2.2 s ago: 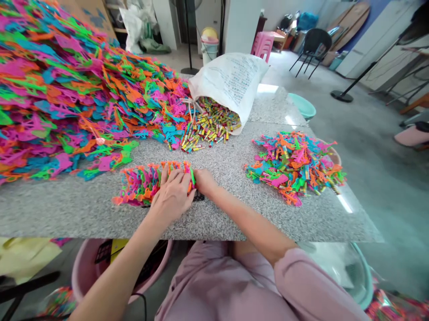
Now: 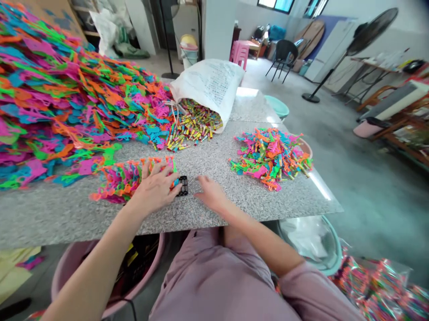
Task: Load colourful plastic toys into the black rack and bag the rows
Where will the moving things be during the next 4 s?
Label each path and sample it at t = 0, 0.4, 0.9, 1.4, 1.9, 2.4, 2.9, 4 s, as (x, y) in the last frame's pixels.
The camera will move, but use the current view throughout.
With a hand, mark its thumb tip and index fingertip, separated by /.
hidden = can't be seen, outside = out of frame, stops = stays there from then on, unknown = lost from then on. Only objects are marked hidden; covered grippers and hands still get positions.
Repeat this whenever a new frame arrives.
pink and green plastic toy: hidden hidden (213, 184) (183, 170) (177, 166) (176, 166) (176, 166) hidden
teal and green plastic toy: hidden hidden hidden hidden hidden hidden (221, 171) (182, 182)
right hand: (202, 189)/(200, 179) (254, 175)/(249, 173) (222, 194)/(222, 187) (180, 177)/(179, 175) (174, 175)/(173, 174) (230, 166)/(227, 164) (230, 168)/(226, 168) (180, 192)/(181, 187)

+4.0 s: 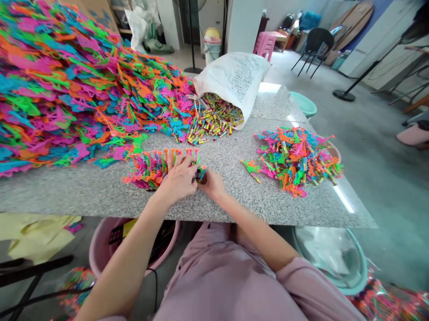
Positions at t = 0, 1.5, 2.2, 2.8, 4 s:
green and orange plastic toy: (251, 169) hidden (203, 159) (197, 156) (195, 155)

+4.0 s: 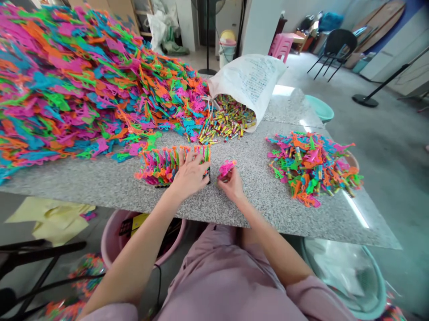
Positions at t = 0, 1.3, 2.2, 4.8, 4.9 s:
black rack filled with colourful toys: (174, 168) (174, 169) (176, 168) (271, 179) (271, 179)
pink plastic toy: (227, 169) (207, 155) hidden hidden hidden
left hand: (208, 175)/(212, 166) (212, 174)/(212, 164) (211, 179)/(213, 172) (241, 182)/(220, 163) (267, 197)/(255, 176)
right hand: (219, 182)/(223, 173) (279, 171)/(275, 172) unknown

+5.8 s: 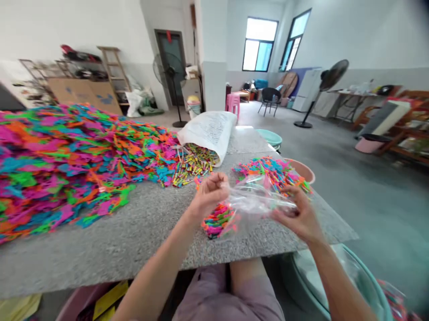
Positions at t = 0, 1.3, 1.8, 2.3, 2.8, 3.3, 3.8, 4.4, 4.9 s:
black rack filled with colourful toys: (216, 214) (216, 214) (226, 243) (236, 267) (234, 259) (236, 257) (230, 260) (230, 260) (227, 237)
clear plastic bag: (255, 203) hidden hidden (237, 221) (237, 215) (239, 220) (230, 242) (232, 247) (227, 229)

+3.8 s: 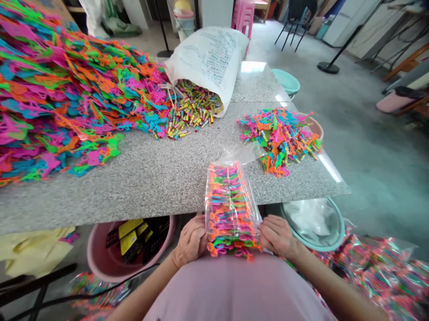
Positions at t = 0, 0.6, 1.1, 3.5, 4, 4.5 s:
black rack filled with colourful toys: (230, 210) (234, 216) (237, 200) hidden hidden hidden
clear plastic bag: (231, 196) (236, 205) (238, 194) hidden hidden hidden
left hand: (207, 236)/(211, 234) (201, 212)/(202, 222) (203, 150)/(191, 169) (144, 227)/(140, 232) unknown
right hand: (259, 230)/(262, 242) (275, 220)/(286, 239) (275, 153)/(303, 172) unknown

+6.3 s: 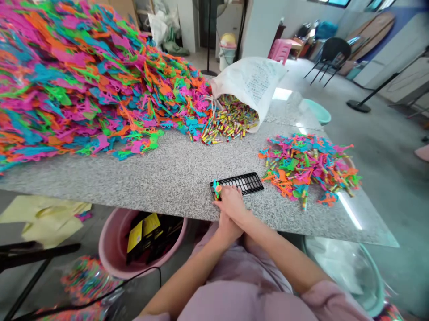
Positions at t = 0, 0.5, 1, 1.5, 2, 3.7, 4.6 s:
black plastic grid rack: (237, 186) (236, 185) (237, 185) (236, 186) (236, 186) (242, 185) (244, 179)
blue and orange plastic toy: hidden hidden hidden (251, 177) (253, 179) (222, 176) (217, 173)
green and orange plastic toy: hidden hidden hidden hidden hidden (260, 169) (217, 180)
left hand: (248, 209)/(248, 194) (221, 198)/(217, 195) (220, 198)/(217, 195) (219, 198)/(218, 196) (220, 199)/(218, 196) (226, 197)/(222, 181) (227, 190)/(227, 170)
right hand: (213, 203)/(213, 193) (258, 194)/(252, 184) (283, 173)/(281, 174) (241, 185)/(244, 187) (238, 182)/(241, 181) (246, 185)/(248, 182) (225, 197)/(221, 190)

